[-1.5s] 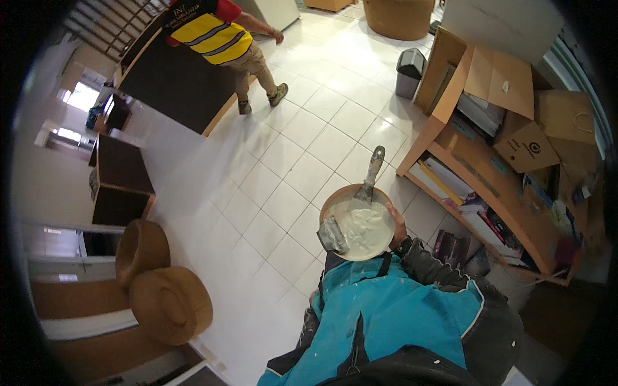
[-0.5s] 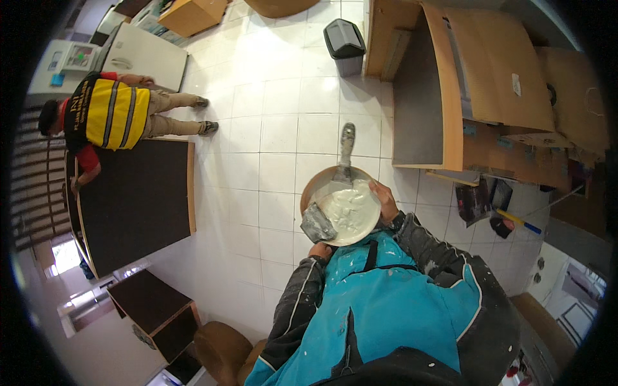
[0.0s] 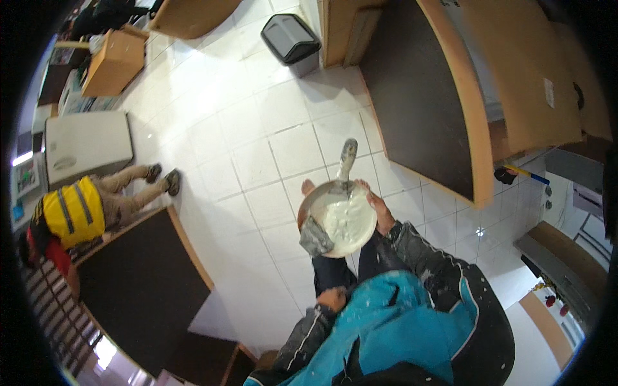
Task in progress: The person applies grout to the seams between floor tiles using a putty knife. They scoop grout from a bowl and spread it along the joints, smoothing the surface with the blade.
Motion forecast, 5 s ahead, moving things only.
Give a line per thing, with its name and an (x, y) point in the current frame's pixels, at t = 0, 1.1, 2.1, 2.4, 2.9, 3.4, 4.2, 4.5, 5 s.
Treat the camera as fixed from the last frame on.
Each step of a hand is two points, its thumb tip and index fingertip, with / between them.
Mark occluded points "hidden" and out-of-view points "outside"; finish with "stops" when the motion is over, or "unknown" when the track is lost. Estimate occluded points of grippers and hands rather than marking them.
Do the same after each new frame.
round brown bowl of white grout: (338, 218) (338, 200) stops
putty knife with handle: (344, 174) (362, 166) (353, 168) (355, 167) (353, 178) (366, 200) (341, 185) (313, 187) (318, 180)
flat gray grout scraper: (315, 237) (323, 201) (321, 201) (324, 196) (312, 193) (316, 191) (320, 206) (321, 214) (323, 201)
left hand: (341, 294)/(344, 292) (308, 192)/(313, 197) (316, 193)/(315, 185) (315, 192)/(316, 190) (311, 184)/(315, 185) (311, 186)/(311, 187) (316, 201)/(317, 200) (317, 209)/(319, 208) (317, 200)/(319, 197)
right hand: (365, 193)/(356, 185) (370, 188)/(359, 184) (364, 187)/(365, 187) (369, 183)/(370, 181) (358, 176)/(355, 171) (369, 207)/(368, 196) (344, 189)/(341, 179) (319, 189)/(309, 181) (322, 178)/(318, 163)

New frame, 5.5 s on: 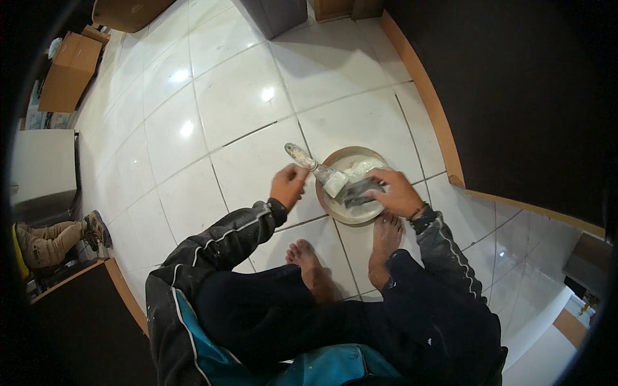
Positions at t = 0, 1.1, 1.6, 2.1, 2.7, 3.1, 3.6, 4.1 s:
putty knife with handle: (317, 169) (331, 160) (322, 161) (300, 179) (320, 193) (324, 190) stops
flat gray grout scraper: (362, 192) (356, 191) (385, 186) (384, 187) (383, 192) stops
left hand: (309, 170)/(304, 178) (334, 142)/(334, 149) (311, 141)/(313, 145) (292, 160)/(298, 158) (300, 149)/(307, 157) (302, 145)/(308, 159) (310, 147)/(315, 157) (316, 157)/(318, 155)
right hand: (368, 195)/(364, 178) (384, 197)/(362, 191) (388, 191)/(386, 177) (390, 190)/(390, 173) (392, 205)/(391, 199) (388, 201)/(389, 190) (388, 190)/(387, 174) (386, 192)/(386, 175)

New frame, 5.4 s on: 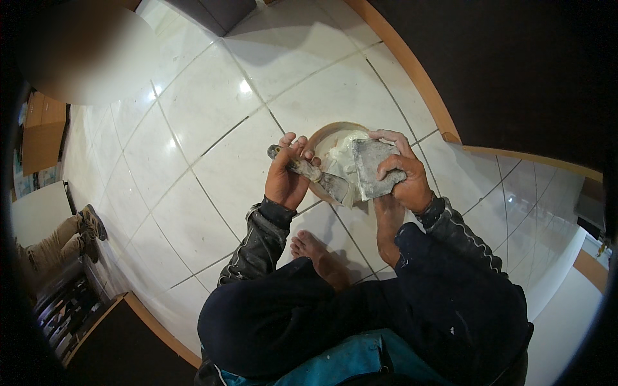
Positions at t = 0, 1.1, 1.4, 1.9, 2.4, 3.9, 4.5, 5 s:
putty knife with handle: (313, 173) (314, 175) (314, 170) (303, 161) (307, 163) (306, 174) stops
flat gray grout scraper: (378, 168) (371, 171) (348, 181) (374, 171) (376, 163) (379, 171) (378, 182) (378, 181)
left hand: (294, 148)/(292, 137) (288, 135)/(296, 132) (291, 132)/(296, 128) (264, 129)/(270, 127) (263, 138)/(280, 133) (270, 168)/(287, 157) (268, 168)/(285, 156) unknown
right hand: (380, 182)/(379, 176) (376, 179)/(368, 168) (366, 183)/(349, 175) (372, 176)/(370, 161) (380, 159)/(373, 152) (406, 181)/(383, 174) (412, 189)/(392, 189) (410, 184)/(393, 188)

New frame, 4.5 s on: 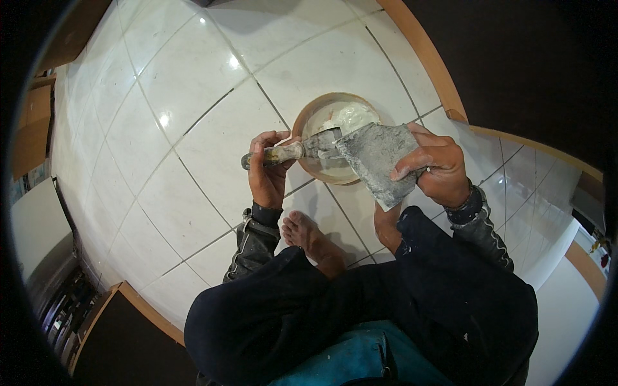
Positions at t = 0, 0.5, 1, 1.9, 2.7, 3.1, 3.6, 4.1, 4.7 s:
putty knife with handle: (299, 150) (288, 153) (277, 158) (287, 171) (302, 172) (321, 173) (328, 165) (345, 155) (326, 157)
flat gray grout scraper: (380, 162) (381, 161) (387, 144) (384, 127) (387, 117) (383, 121) (384, 126) (363, 139) (385, 135)
right hand: (419, 172)/(397, 171) (417, 166)/(399, 170) (410, 158)/(389, 148) (391, 127)/(393, 131) (396, 119)/(393, 117) (387, 123)/(390, 120) (390, 127)/(388, 119) (378, 136)/(368, 125) (396, 134)/(383, 119)

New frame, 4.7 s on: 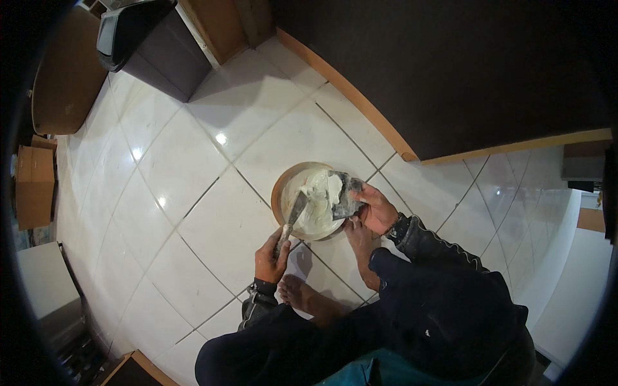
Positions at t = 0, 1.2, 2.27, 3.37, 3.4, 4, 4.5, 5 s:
putty knife with handle: (289, 224) (235, 252) stops
flat gray grout scraper: (345, 195) (323, 103) (337, 124) (371, 166) (371, 169) (310, 107) (352, 139) (378, 171)
left hand: (286, 243)/(283, 227) (263, 262)/(258, 256) (326, 279)/(323, 273) stops
right hand: (353, 192)/(342, 182) (332, 103)/(319, 98) (341, 141)/(335, 126) (383, 162)/(369, 160) (384, 164)/(369, 161) (317, 101)/(305, 101) (362, 140)/(348, 141) (392, 176)/(378, 168)

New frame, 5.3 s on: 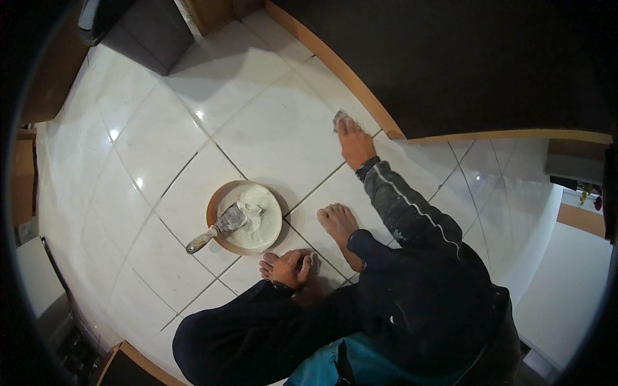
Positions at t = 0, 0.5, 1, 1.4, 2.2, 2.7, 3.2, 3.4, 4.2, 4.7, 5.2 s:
flat gray grout scraper: (341, 120) (327, 111) (361, 155) (371, 155) (339, 105) (303, 74) (284, 82) (293, 89) (286, 59) (233, 110) (249, 100)
right hand: (344, 141)/(340, 124) (343, 112)/(328, 105) (377, 164)/(364, 153) (386, 162)/(374, 155) (352, 112)/(340, 97) (313, 75)/(303, 66) (291, 73)/(279, 73) (303, 84)/(291, 83) (292, 67)/(286, 56) (240, 124)/(235, 114) (262, 108)/(245, 102)

